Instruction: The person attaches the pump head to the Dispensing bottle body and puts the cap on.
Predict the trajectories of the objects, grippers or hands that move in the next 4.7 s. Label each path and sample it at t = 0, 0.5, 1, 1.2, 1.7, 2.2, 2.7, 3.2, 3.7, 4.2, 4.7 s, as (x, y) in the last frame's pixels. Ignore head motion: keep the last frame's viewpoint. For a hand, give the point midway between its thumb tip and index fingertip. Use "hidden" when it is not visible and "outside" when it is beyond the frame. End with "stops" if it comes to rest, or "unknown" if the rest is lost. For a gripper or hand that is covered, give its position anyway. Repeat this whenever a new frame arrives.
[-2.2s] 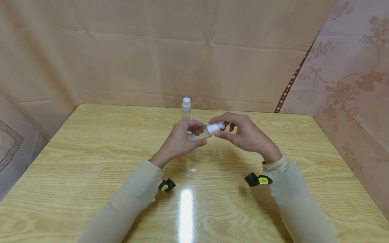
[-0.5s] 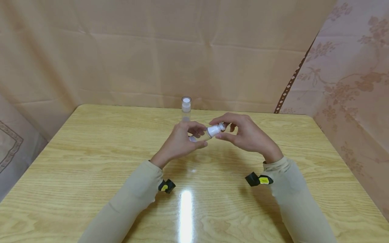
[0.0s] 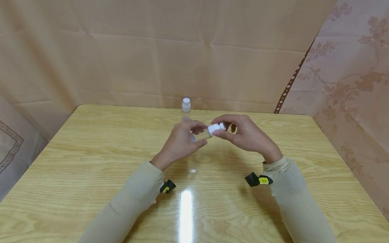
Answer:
right hand: (213, 130) (213, 130) (213, 130) (213, 130) (212, 131) (220, 127) (225, 127) (223, 130) (223, 132) (224, 131) (226, 128)

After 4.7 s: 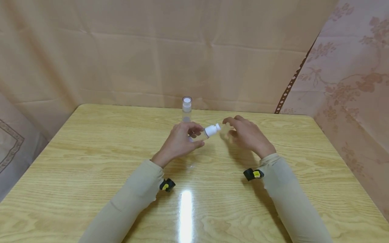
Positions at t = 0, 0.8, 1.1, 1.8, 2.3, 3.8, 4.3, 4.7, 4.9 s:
clear plastic cap: (227, 129) (226, 122) (226, 119) (223, 120) (221, 121) (212, 126) stops
right hand: (227, 128) (229, 118) (230, 115) (227, 115) (225, 117) (216, 124) stops

